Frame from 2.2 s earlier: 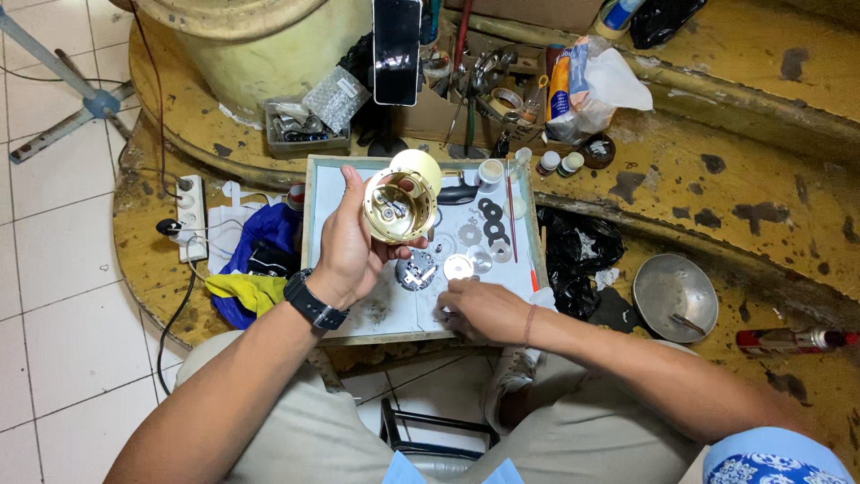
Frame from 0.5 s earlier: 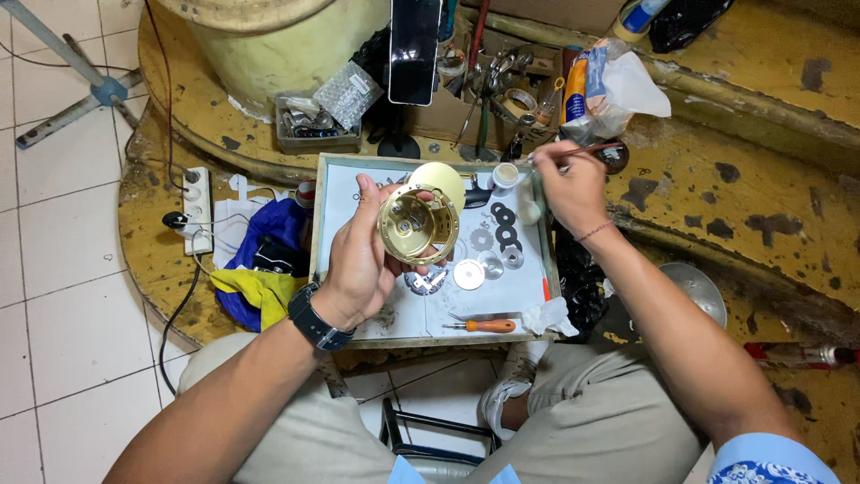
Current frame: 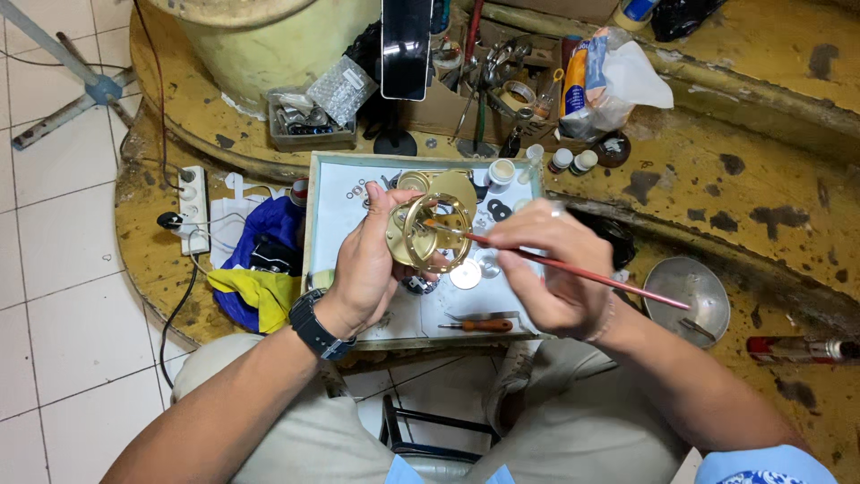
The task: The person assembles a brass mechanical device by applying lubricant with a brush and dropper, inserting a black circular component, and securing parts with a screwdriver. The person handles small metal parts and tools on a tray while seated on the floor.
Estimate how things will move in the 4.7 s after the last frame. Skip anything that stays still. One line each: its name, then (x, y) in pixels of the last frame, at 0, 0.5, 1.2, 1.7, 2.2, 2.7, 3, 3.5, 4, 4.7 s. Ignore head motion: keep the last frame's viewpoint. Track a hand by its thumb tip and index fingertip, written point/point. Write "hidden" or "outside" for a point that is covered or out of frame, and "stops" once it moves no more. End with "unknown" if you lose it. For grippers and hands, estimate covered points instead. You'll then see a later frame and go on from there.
red-handled paintbrush: (554, 263) (538, 246) (545, 247) (527, 245) (540, 261) (547, 265) (552, 273) (551, 286) (547, 295) (518, 232)
left hand: (365, 186)/(428, 199) (372, 185)/(427, 196) (371, 183)/(420, 191) (373, 185)/(425, 197) (382, 188)/(430, 199) (384, 191)/(428, 203) (383, 191)/(424, 202) stops
right hand: (498, 253)/(488, 246) (475, 236)/(464, 233) (484, 231)/(473, 230) (476, 231)/(467, 231) (472, 236)/(467, 247) (473, 244)/(472, 257) (473, 250)/(474, 266) (466, 263)/(467, 277) (466, 268)/(465, 283) (435, 267)/(498, 229)

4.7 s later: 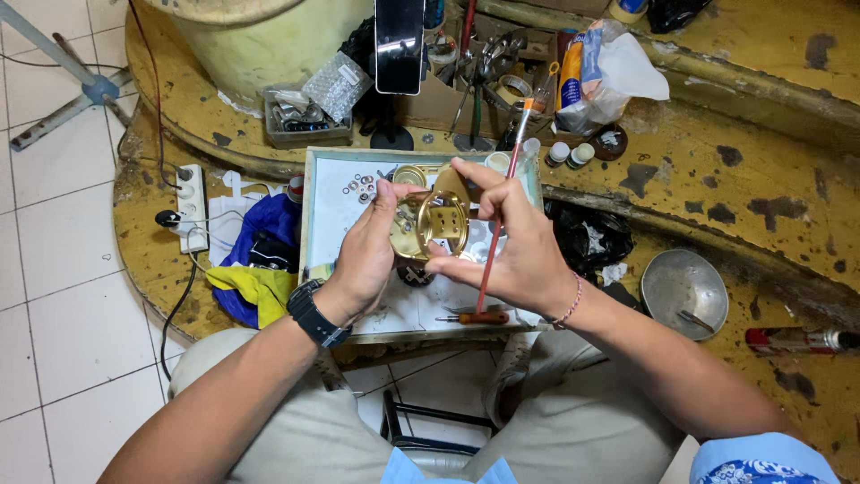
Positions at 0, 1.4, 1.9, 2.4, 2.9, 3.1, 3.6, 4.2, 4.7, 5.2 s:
gold fishing reel frame: (430, 223) (462, 213) (464, 221) (459, 209) (430, 234) (434, 238) (440, 237) (412, 210) (402, 208) (409, 215)
red-handled paintbrush: (501, 212) (540, 206) (542, 215) (523, 203) (606, 160) (596, 142) (563, 154) (566, 154) (521, 190) (513, 195)
left hand: (371, 182)/(411, 191) (480, 244)/(448, 185) (475, 251)/(455, 197) (429, 211)/(441, 171) (382, 184)/(450, 187) (389, 192)/(448, 204) (399, 191)/(441, 208) (365, 180)/(415, 200) (353, 186)/(404, 198) (359, 187)/(398, 185)
right hand: (428, 257)/(490, 218) (494, 170)/(483, 187) (489, 175)/(485, 193) (446, 205)/(496, 183) (593, 140)/(549, 136) (529, 153)/(521, 161) (494, 164)/(480, 184) (537, 144)/(535, 145) (518, 182)/(512, 172) (499, 181)/(496, 165)

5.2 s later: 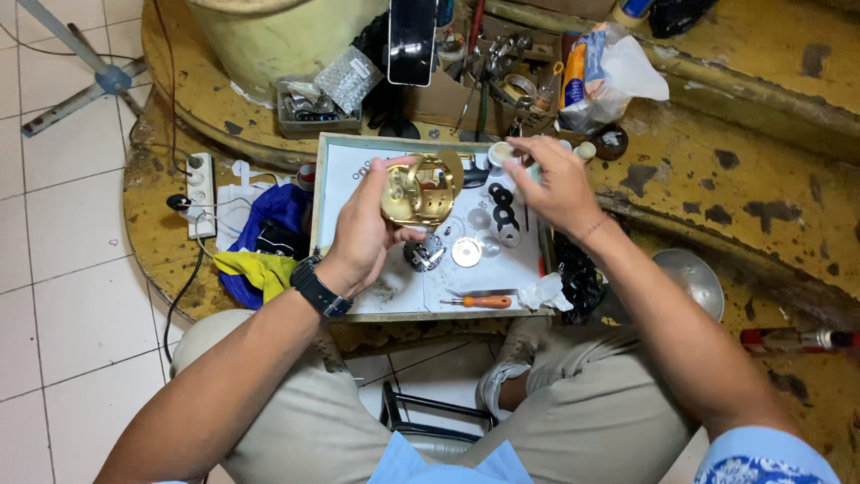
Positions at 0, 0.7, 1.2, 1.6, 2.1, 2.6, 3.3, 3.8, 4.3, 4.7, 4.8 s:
gold fishing reel frame: (419, 191) (475, 199) (469, 207) (454, 181) (363, 149) (329, 153) (325, 167) (394, 185) (424, 183) (431, 187) (432, 188)
black spool with yellow-green line: (332, 256) (332, 256) (332, 256) (332, 256) (332, 256) (333, 262) (339, 253) (478, 175) (483, 179) (471, 182) (470, 183)
left hand: (373, 160)/(409, 163) (447, 208)/(455, 182) (448, 207)/(448, 193) (422, 159)/(447, 159) (312, 123)/(368, 141) (277, 140)/(333, 139) (254, 155)/(316, 156) (360, 163)/(372, 141) (403, 165)/(408, 136) (406, 167)/(415, 143) (405, 167)/(416, 144)
right hand: (504, 166)/(502, 150) (498, 161)/(460, 168) (490, 166)/(451, 173) (460, 159)/(450, 150) (446, 176)/(443, 160) (375, 257)/(365, 246) (368, 244)/(377, 245) (515, 170)/(513, 175) (517, 176)/(515, 183) (504, 180)/(503, 187) (503, 181)/(502, 187)

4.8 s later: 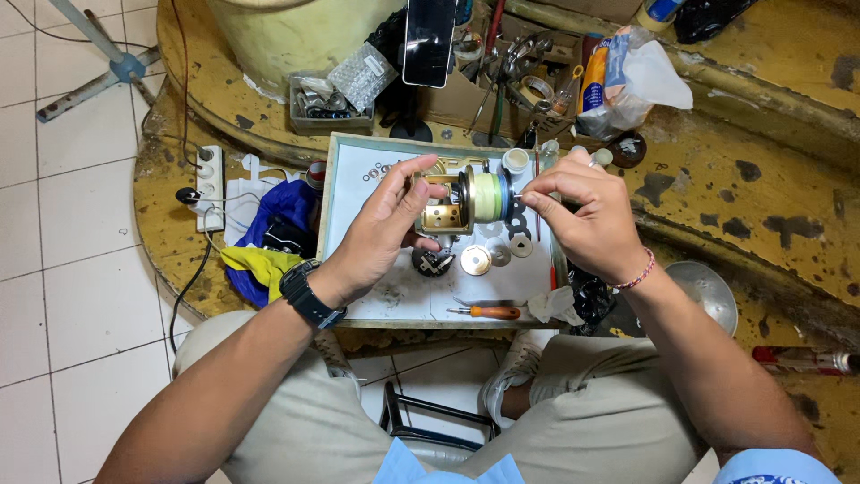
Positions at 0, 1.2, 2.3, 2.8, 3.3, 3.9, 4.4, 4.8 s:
gold fishing reel frame: (447, 199) (454, 212) (433, 194) (434, 206) (445, 219) (471, 233) stops
black spool with yellow-green line: (488, 196) (466, 201) (440, 194) (436, 208) (430, 218) (460, 226) stops
small clear oil dropper bottle: (550, 152) (550, 152) (550, 152) (550, 152) (544, 95) (504, 189) (500, 186) (499, 183)
left hand: (421, 179)/(433, 153) (424, 183)/(448, 173) (392, 157)/(435, 164) (403, 158)/(447, 193) (414, 171)/(468, 205) (450, 182)/(477, 208) (454, 182)/(483, 197) (452, 181)/(484, 196)
right hand: (522, 194)/(521, 200) (501, 201)/(500, 207) (587, 109)/(580, 115) (543, 162)/(551, 148) (551, 104)/(543, 100) (482, 188)/(508, 198) (470, 186)/(507, 201) (471, 183)/(509, 201)

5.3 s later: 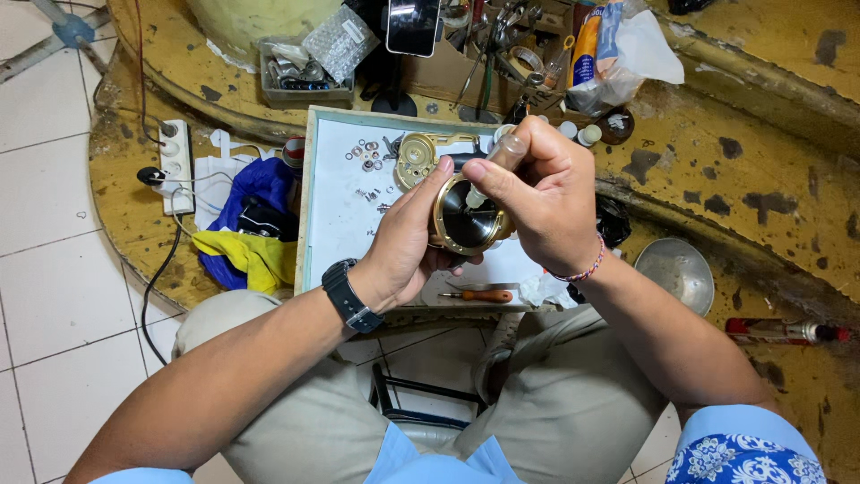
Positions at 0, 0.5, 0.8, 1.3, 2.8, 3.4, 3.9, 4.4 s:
gold fishing reel frame: (468, 215) (467, 213) (466, 211) (466, 212) (448, 198) (443, 203) (446, 196) (445, 196)
black spool with yellow-green line: (469, 215) (468, 213) (467, 211) (467, 212) (445, 196) (441, 203) (444, 196) (443, 196)
small clear oil dropper bottle: (501, 163) (500, 161) (501, 159) (499, 160) (550, 127) stops
left hand: (448, 159)/(478, 181) (447, 159)/(482, 195) (448, 159)/(483, 194) (449, 158)/(484, 191) (423, 145)/(462, 190) (420, 147)/(464, 192) (423, 147)/(454, 188) (421, 146)/(453, 185)
right hand: (470, 162)/(507, 183) (470, 159)/(505, 180) (472, 159)/(506, 181) (469, 162)/(506, 184) (547, 139)/(553, 121) (475, 252)/(472, 170) (441, 251)/(459, 196) (441, 246)/(462, 201)

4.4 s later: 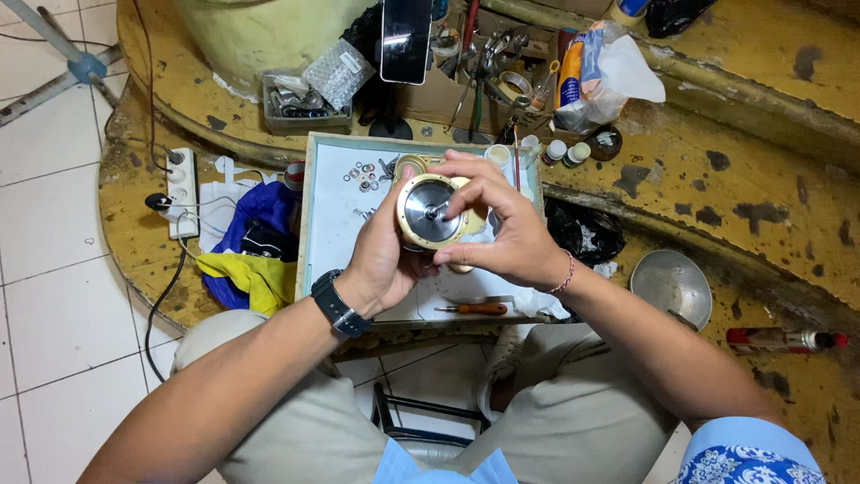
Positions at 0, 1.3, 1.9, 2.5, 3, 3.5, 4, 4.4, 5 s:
gold fishing reel frame: (434, 212) (373, 185) (394, 192) (412, 195) (418, 197) stops
red-handled paintbrush: (517, 161) (562, 126) (576, 113) (588, 203) (563, 210) (562, 207) (565, 215) stops
black spool with yellow-green line: (433, 212) (372, 179) (395, 189) (413, 193) (430, 197) (433, 202) stops
left hand: (410, 167)/(442, 203) (330, 150)/(386, 161) (358, 155)/(405, 173) (380, 161)/(425, 167) (398, 168)/(406, 179) (408, 168)/(412, 178) (406, 170)/(411, 178) (405, 172)/(407, 180) (413, 173)/(415, 181)
right hand: (431, 259)/(449, 217) (540, 133)/(537, 126) (560, 111)/(550, 119) (559, 203)/(548, 207) (524, 219)/(512, 216) (523, 218)/(511, 216) (521, 226)/(508, 224) stops

